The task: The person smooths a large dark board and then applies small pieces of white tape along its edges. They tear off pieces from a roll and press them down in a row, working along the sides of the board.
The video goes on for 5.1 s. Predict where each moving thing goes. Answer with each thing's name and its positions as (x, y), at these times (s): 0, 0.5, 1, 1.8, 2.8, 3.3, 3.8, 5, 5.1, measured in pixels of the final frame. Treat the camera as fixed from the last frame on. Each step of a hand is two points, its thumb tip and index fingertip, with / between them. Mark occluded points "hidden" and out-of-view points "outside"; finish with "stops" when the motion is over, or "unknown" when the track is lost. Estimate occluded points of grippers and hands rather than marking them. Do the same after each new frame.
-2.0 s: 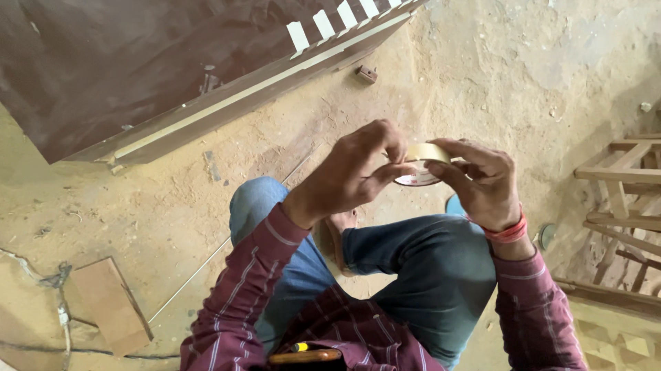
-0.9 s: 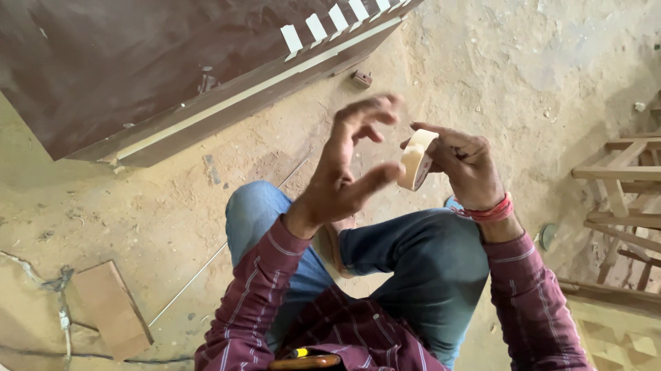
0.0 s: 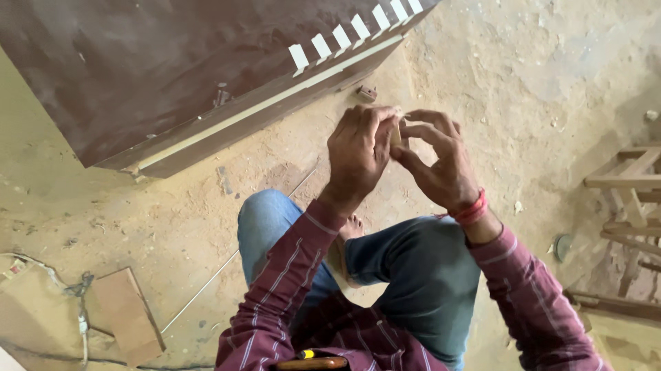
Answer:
roll of masking tape: (397, 134) (404, 137) (412, 108) (436, 70) (427, 50) (434, 48) (418, 44) (378, 95) (403, 78)
left hand: (394, 121)/(391, 113) (391, 110)/(391, 108) (406, 66)/(402, 65) (455, 39)/(452, 40) outside outside unknown
right hand: (396, 153)/(400, 130) (401, 135)/(403, 153) (405, 103)/(402, 120) (424, 75)/(420, 74) (426, 40)/(420, 60) (433, 41)/(430, 56) (415, 38)/(409, 54) (382, 74)/(372, 82) (402, 81)/(391, 86)

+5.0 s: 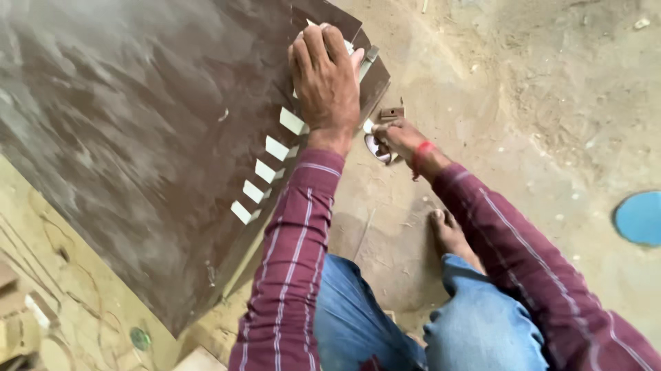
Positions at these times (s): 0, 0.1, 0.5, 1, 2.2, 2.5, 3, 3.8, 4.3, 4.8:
roll of masking tape: (378, 143) (393, 112) (404, 113) (396, 86) (370, 70) (366, 137) (394, 125) (260, 263) (260, 239) (273, 232)
left hand: (364, 50)/(329, 26) (360, 68)/(323, 27) (399, 131)/(384, 106) (363, 58)/(358, 63) (356, 48)/(321, 29) (360, 47)/(322, 24) (317, 139)/(273, 118) (252, 274)/(252, 268) (226, 220)/(225, 223) (227, 209)/(217, 204)
right hand: (369, 119)/(365, 130) (390, 120)/(385, 128) (408, 136)/(401, 130) (391, 83)/(395, 101) (356, 55)/(365, 75) (353, 124)/(356, 121) (401, 141)/(396, 139) (276, 267)/(282, 264) (254, 226)/(269, 239) (264, 222)/(275, 233)

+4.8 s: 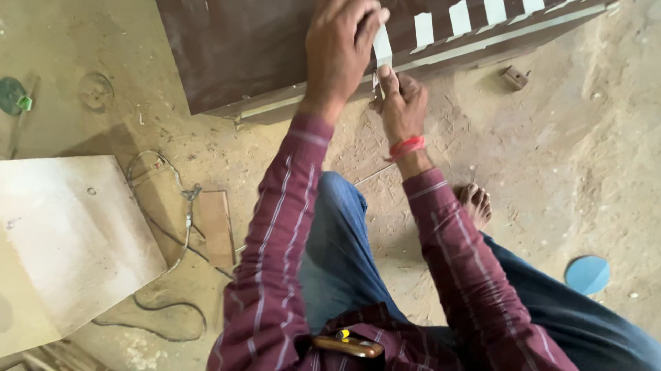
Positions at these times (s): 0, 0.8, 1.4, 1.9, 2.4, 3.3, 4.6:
roll of masking tape: (382, 87) (367, 125) (370, 104) (357, 104) (346, 95) (336, 119) (324, 112)
left hand: (386, 17)/(367, 2) (390, 68)/(372, 27) (372, 114)/(365, 85) (352, 46)/(341, 50) (342, 35)/(324, 18) (338, 74)/(325, 22) (318, 79)/(301, 52)
right hand: (388, 68)/(380, 90) (392, 91)/(369, 96) (371, 129)/(362, 119) (356, 88)/(349, 111) (349, 76)/(342, 97) (322, 118)/(320, 124) (321, 91)/(312, 102)

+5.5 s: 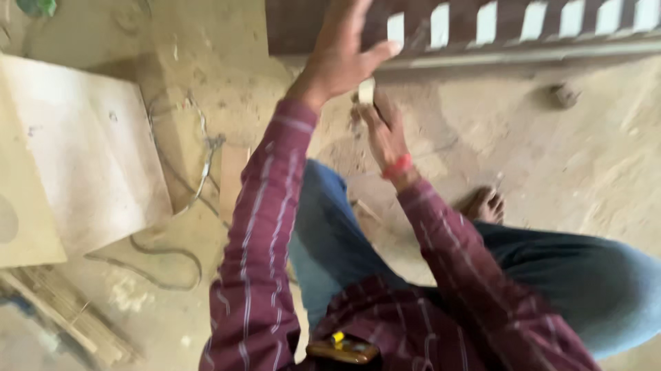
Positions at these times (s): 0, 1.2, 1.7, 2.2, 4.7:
roll of masking tape: (366, 95) (354, 94) (360, 98) (347, 119) (336, 120)
right hand: (362, 100)/(355, 102) (357, 66)/(343, 84) (363, 70)/(349, 79) (342, 123)/(333, 126) (332, 132)/(326, 128)

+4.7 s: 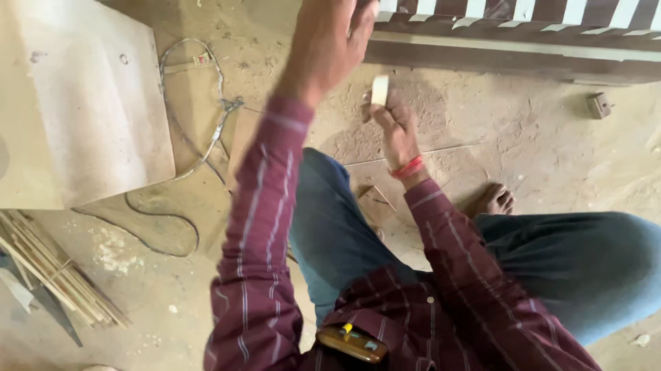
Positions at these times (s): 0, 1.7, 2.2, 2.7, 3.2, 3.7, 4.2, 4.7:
roll of masking tape: (379, 94) (346, 57) (355, 55) (347, 119) (546, 148) (652, 162) (636, 144) (647, 175)
right hand: (372, 106)/(366, 102) (350, 7)/(338, 33) (356, 32)/(344, 40) (340, 103)/(332, 113) (543, 165)/(522, 180) (650, 174)/(613, 190) (631, 155)/(598, 173) (629, 199)/(607, 199)

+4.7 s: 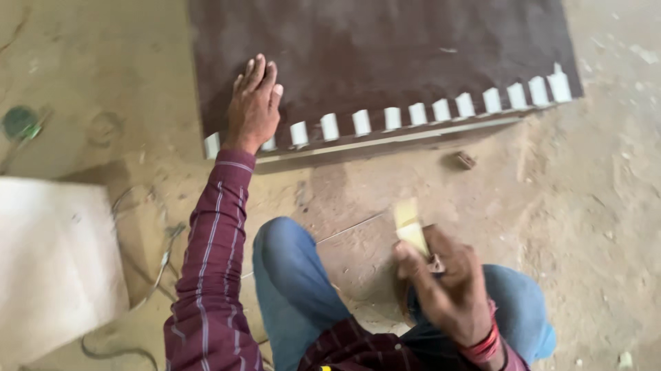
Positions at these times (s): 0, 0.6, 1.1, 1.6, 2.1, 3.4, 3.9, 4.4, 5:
roll of masking tape: (411, 229) (460, 220) (450, 202) (445, 206) outside outside outside outside outside
left hand: (283, 84)/(275, 60) (525, 42)/outside (282, 56)/(253, 17) (329, 65)/(320, 63) (407, 288)/(379, 292) outside outside outside outside
right hand: (402, 249)/(400, 251) (456, 238)/(450, 238) (446, 206)/(443, 208) (427, 210)/(441, 205) outside outside outside outside outside

